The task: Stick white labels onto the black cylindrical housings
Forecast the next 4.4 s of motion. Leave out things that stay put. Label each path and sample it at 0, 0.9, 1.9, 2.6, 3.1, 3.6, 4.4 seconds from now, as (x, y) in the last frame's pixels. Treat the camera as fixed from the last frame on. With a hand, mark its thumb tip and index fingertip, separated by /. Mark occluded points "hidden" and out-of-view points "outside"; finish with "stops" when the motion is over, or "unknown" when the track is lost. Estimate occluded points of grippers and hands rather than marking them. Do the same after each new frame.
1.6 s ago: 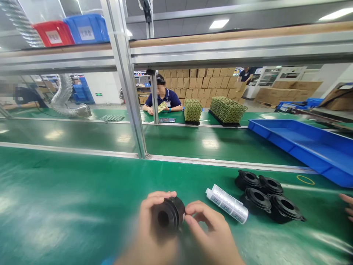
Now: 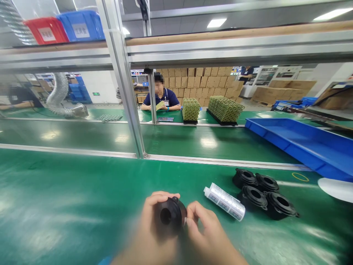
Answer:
black cylindrical housing: (170, 216) (167, 213) (166, 202) (152, 191) (167, 200) (172, 206) (172, 207)
small white label: (185, 220) (183, 213) hidden (193, 208) (187, 212) (181, 215) (179, 216)
left hand: (178, 227)/(167, 202) (177, 221)/(162, 200) (174, 217)/(164, 187) (158, 196)/(145, 174) (162, 192)/(166, 182) (172, 203)/(170, 188) (173, 206)/(171, 188)
right hand: (187, 217)/(190, 226) (189, 212)/(184, 212) (186, 211)/(180, 209) (199, 209)/(197, 213) (190, 206)/(193, 217) (182, 210)/(187, 222) (180, 211)/(185, 223)

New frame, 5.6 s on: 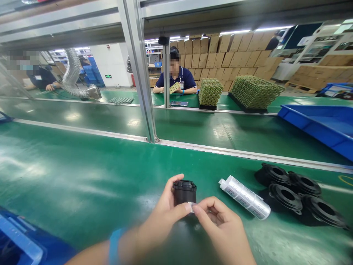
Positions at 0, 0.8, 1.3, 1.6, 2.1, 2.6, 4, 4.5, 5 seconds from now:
black cylindrical housing: (185, 195) (181, 200) (188, 197) (189, 197) (187, 198) (186, 197) (187, 185) (186, 190) (184, 197)
small white label: (190, 208) (182, 210) (183, 200) (185, 201) (182, 203) (185, 206) hidden hidden (178, 200)
left hand: (190, 204)/(183, 177) (189, 209)/(184, 179) (190, 204)/(184, 177) (186, 201)/(184, 176) (193, 217)/(185, 176) (199, 219)/(183, 175) (202, 210)/(194, 177) unknown
right hand: (194, 204)/(198, 215) (187, 216)/(190, 185) (191, 210)/(194, 184) (191, 211)/(196, 184) (193, 210)/(196, 186) (194, 211)/(191, 185) unknown

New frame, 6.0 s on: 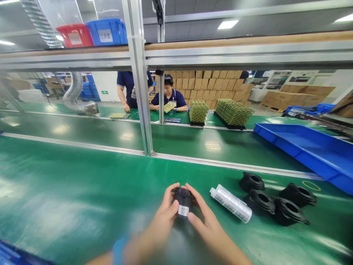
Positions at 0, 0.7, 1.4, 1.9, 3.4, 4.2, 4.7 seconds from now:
black cylindrical housing: (183, 202) (185, 205) (183, 208) (183, 215) (182, 214) (184, 205) (186, 205)
small white label: (183, 211) (185, 213) (176, 211) (179, 222) (178, 220) (186, 216) (186, 216)
left hand: (179, 198)/(180, 186) (180, 200)/(180, 190) (180, 199)/(184, 189) (184, 218)/(187, 194) (183, 223)/(187, 194) (186, 207)/(187, 191) (188, 208)/(186, 187)
right hand: (190, 212)/(187, 188) (191, 212)/(187, 189) (185, 222)/(190, 190) (188, 230)/(184, 194) (188, 229)/(185, 196) (191, 208)/(189, 192) (193, 208)/(190, 191)

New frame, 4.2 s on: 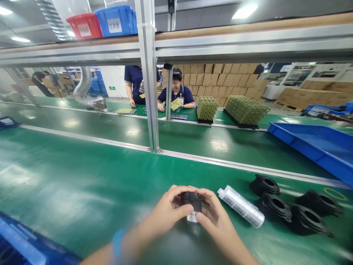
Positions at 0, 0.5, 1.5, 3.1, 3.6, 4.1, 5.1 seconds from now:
black cylindrical housing: (191, 205) (193, 205) (184, 196) outside outside hidden hidden
small white label: (192, 216) (193, 216) (183, 201) hidden hidden hidden hidden
curled sheet of white labels: (242, 206) (242, 206) (242, 206) (242, 206) (242, 206) (242, 206) (227, 208)
left hand: (193, 207)/(195, 191) (195, 208)/(193, 187) (184, 186)/(181, 181) outside outside unknown
right hand: (199, 208)/(196, 192) (200, 209)/(197, 191) (186, 212)/(188, 191) unknown

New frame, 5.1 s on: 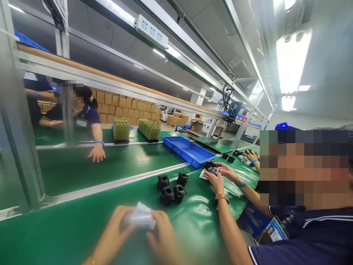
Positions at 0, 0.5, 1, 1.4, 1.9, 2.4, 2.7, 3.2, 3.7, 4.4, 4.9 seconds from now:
curled sheet of white labels: (141, 218) (130, 213) (126, 215) (127, 225) (124, 222) (124, 222) (125, 222) (126, 229) (125, 228) (123, 239) (131, 233)
left hand: (134, 223)/(137, 212) (124, 219)/(123, 204) (117, 226)/(117, 205) (122, 227)/(123, 212) (122, 227)/(122, 215) (124, 222)/(123, 224) (123, 221)/(122, 224) (125, 221)/(122, 226) (124, 225)/(120, 230) (127, 229)/(123, 233) (126, 240)/(127, 219)
right hand: (153, 237)/(150, 213) (140, 216)/(140, 205) (139, 216)/(137, 207) (138, 218)/(137, 209) (136, 218)/(134, 219) (134, 216)/(133, 223) (136, 215)/(134, 224) (137, 215)/(136, 225) (139, 216)/(139, 223) (137, 221)/(139, 207) (142, 219)/(140, 213)

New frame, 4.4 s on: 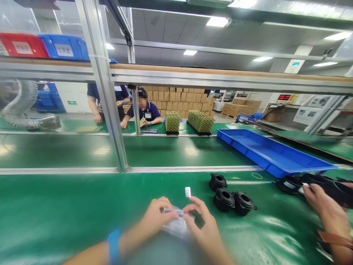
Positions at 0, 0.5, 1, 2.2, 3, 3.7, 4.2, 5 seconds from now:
curled sheet of white labels: (176, 222) (182, 221) (183, 213) (166, 178) stops
black cylindrical housing: (224, 199) (224, 199) (224, 199) (162, 213) (157, 229) (156, 224) (160, 216) (154, 214)
small white label: (188, 192) (190, 197) (204, 199) (171, 178) (161, 190) (163, 186) (173, 184) (177, 185)
small white label: hidden hidden hidden (160, 189) (153, 196) (156, 194) (164, 192) (172, 207)
left hand: (180, 216)/(176, 217) (178, 224)/(179, 206) (176, 206)/(174, 203) (152, 199)/(173, 214) (147, 209)/(161, 220) (148, 209)/(157, 210) (147, 211)/(157, 208) (149, 209)/(153, 204)
right hand: (189, 213)/(191, 200) (194, 213)/(192, 206) (208, 208)/(209, 204) (168, 199)/(169, 180) (158, 234)/(164, 196) (162, 224)/(165, 193) (172, 204)/(172, 190) (176, 201)/(177, 192)

